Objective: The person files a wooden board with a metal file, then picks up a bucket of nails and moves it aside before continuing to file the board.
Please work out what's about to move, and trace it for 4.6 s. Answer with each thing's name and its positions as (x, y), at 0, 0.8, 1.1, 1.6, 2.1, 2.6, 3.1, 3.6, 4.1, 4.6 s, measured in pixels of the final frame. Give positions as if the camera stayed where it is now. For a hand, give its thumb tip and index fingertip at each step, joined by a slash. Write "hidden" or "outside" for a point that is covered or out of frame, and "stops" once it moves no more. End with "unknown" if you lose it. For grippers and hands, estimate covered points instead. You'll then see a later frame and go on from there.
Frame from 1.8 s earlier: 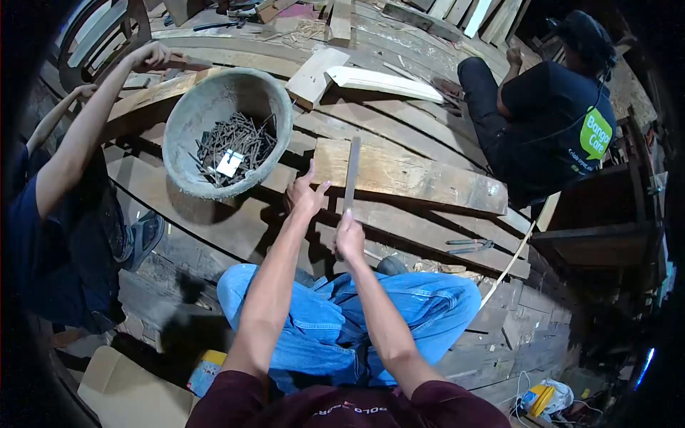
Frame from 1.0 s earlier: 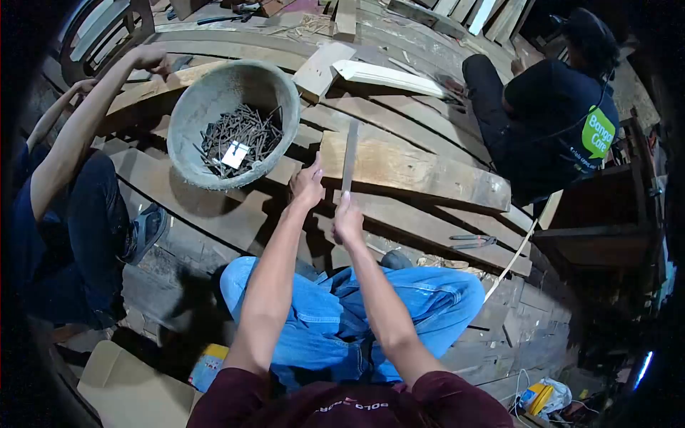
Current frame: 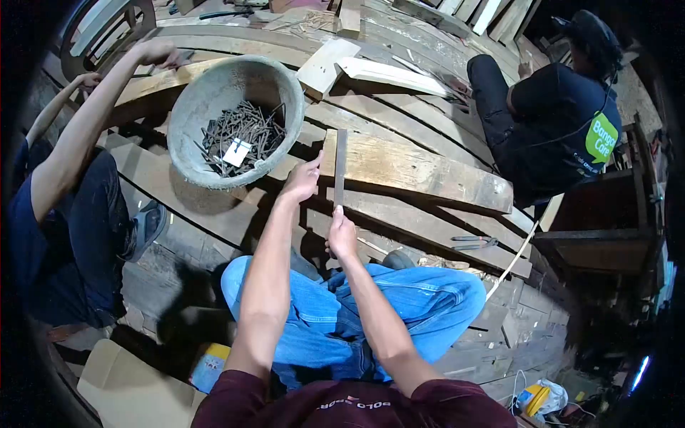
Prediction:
flat metal file with red and black handle: (339, 181) (327, 180) (324, 166) (324, 173) (324, 168) (325, 152) (327, 147) (324, 186) (322, 195) (323, 183)
left hand: (315, 169)/(321, 151) (309, 172)/(317, 161) (309, 175)/(318, 166) stops
right hand: (339, 205)/(328, 222) (324, 205)/(313, 219) (320, 190)/(312, 199) (321, 198)/(312, 206) (318, 192)/(314, 200) (323, 173)/(313, 186) (323, 166)/(313, 188) (322, 210)/(314, 238) (318, 219)/(311, 236) (318, 210)/(311, 228)

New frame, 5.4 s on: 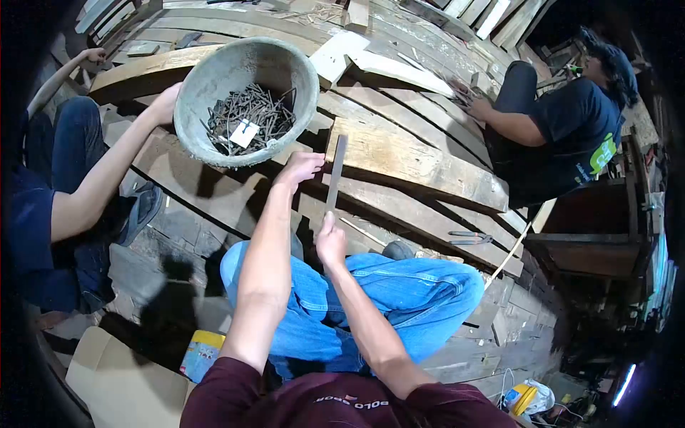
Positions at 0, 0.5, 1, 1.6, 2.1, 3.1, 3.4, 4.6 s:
flat metal file with red and black handle: (334, 186) (348, 160) (340, 169) (341, 159) (339, 176) (342, 170) (348, 162) (353, 154)
left hand: (321, 158)/(325, 158) (326, 167)/(325, 157) (320, 171)/(321, 157) (319, 169)/(324, 159) (318, 166)/(325, 159) (316, 175)/(321, 156) (319, 173)/(322, 160) (330, 158)/(323, 160)
right hand: (328, 212)/(318, 231) (340, 186)/(360, 177) (322, 208)/(339, 176) (327, 199)/(341, 167) (325, 225)/(338, 186) (329, 216)/(340, 180) (336, 211)/(347, 173) (343, 205)/(355, 168)

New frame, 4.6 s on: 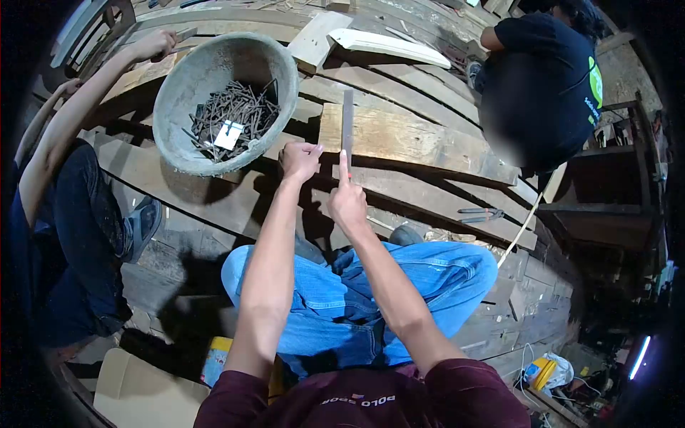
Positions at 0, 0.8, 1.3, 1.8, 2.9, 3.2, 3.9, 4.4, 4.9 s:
flat metal file with red and black handle: (346, 140) (359, 142) (366, 131) (372, 139) (382, 173) (382, 156) (382, 174) (387, 158) (391, 162)
left hand: (322, 147)/(316, 150) (321, 147)/(316, 151) (321, 148)/(316, 151) (321, 148)/(315, 151) (320, 146)/(314, 144) (321, 146)/(313, 146) (365, 165)/(351, 118) (360, 157)/(364, 103) (357, 158)/(362, 103)
right hand: (341, 196)/(349, 155) (352, 191)/(362, 153) (359, 176)/(366, 141) (364, 184)/(371, 151) (375, 224)/(383, 189) (372, 205)/(382, 168) (376, 226)/(384, 189) (379, 210)/(389, 173) (382, 213)/(392, 176)

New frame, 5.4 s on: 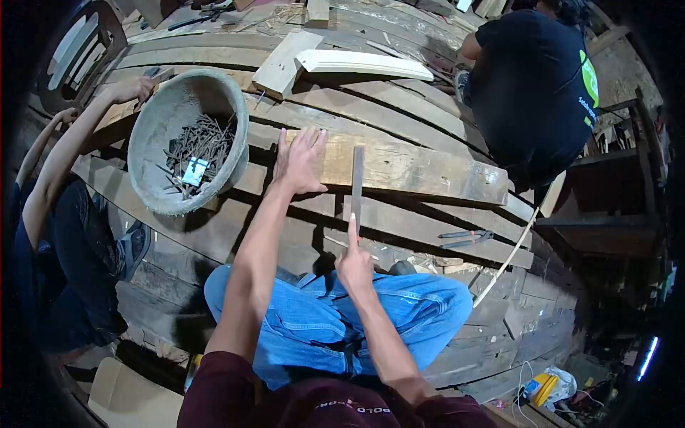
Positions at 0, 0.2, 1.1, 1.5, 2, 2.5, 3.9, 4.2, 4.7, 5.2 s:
flat metal file with red and black handle: (356, 197) (360, 172) (372, 167) (378, 169) (382, 165) (392, 160) (339, 171) (331, 179) (346, 179) (356, 158)
left hand: (322, 186)/(323, 131) (323, 185)/(324, 131) (322, 187)/(325, 130) (324, 187)/(325, 131) (323, 188)/(326, 131) (322, 187)/(327, 129) (312, 185)/(299, 128) stops
right hand: (347, 253)/(356, 215) (351, 222)/(360, 188) (362, 216)/(372, 182) (368, 220)/(378, 186) (375, 215)/(384, 181) (380, 209)/(390, 174) (330, 213)/(341, 187) (322, 223)/(331, 195) (341, 226)/(346, 197) (347, 201)/(357, 173)

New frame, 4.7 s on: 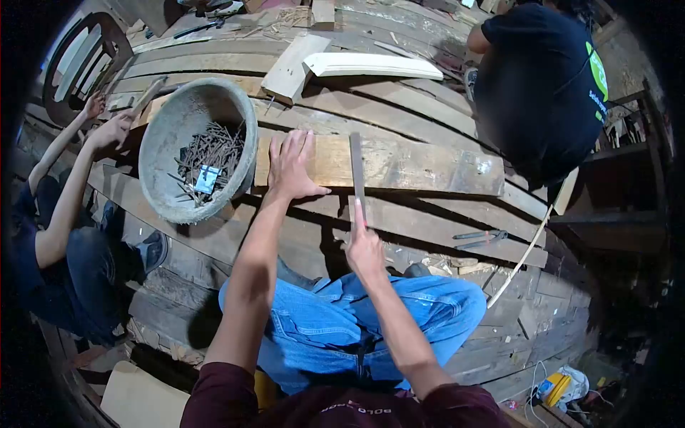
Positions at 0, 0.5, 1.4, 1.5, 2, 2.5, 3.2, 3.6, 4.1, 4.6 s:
flat metal file with red and black handle: (359, 183) (368, 162) (383, 172) (384, 171) (384, 183) (393, 194) (393, 177) (385, 166) (360, 193) (359, 197)
right hand: (355, 230)/(359, 201) (361, 205)/(370, 177) (375, 216)/(385, 188) (378, 215)/(388, 188) (375, 225)/(386, 198) (383, 235)/(393, 209) (380, 218)/(393, 193) (372, 208)/(386, 182) (352, 238)/(361, 210) (348, 240)/(360, 212)

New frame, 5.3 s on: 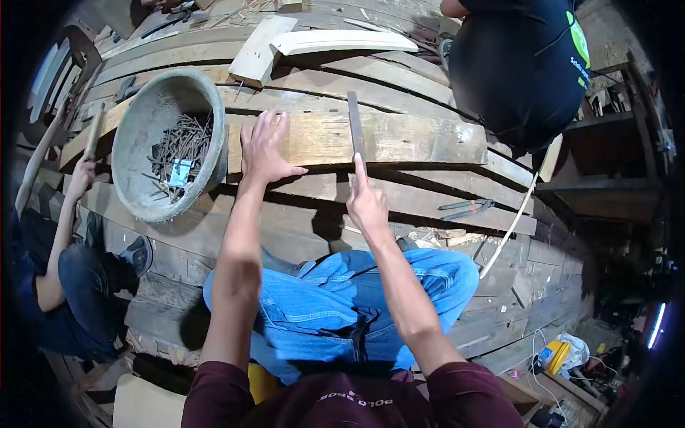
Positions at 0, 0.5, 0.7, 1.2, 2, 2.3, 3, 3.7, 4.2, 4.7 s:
flat metal file with red and black handle: (358, 139) (362, 134) (373, 164) (379, 145) (380, 150) (379, 144) (346, 126) (219, 88) (180, 181) (163, 157)
grey bucket of nails: (168, 144) (168, 144) (168, 144) (168, 144) (168, 144) (168, 144) (168, 144) (163, 177) (146, 274) (140, 261)
left hand: (300, 170)/(285, 114) (300, 170)/(285, 114) (300, 170)/(285, 113) (346, 178)/(343, 117) (343, 167)/(339, 111) (343, 153)/(345, 99) (143, 227)/(145, 237) (141, 234)/(136, 234) (128, 319)/(124, 318) (128, 311)/(119, 299)
right hand: (354, 183)/(360, 155) (356, 176)/(364, 148) (365, 207)/(375, 179) (373, 188)/(379, 162) (383, 184)/(387, 189) (378, 177)/(380, 185) (321, 169)/(336, 175) (223, 136)/(228, 130) (194, 229)/(199, 218) (177, 241)/(188, 223)

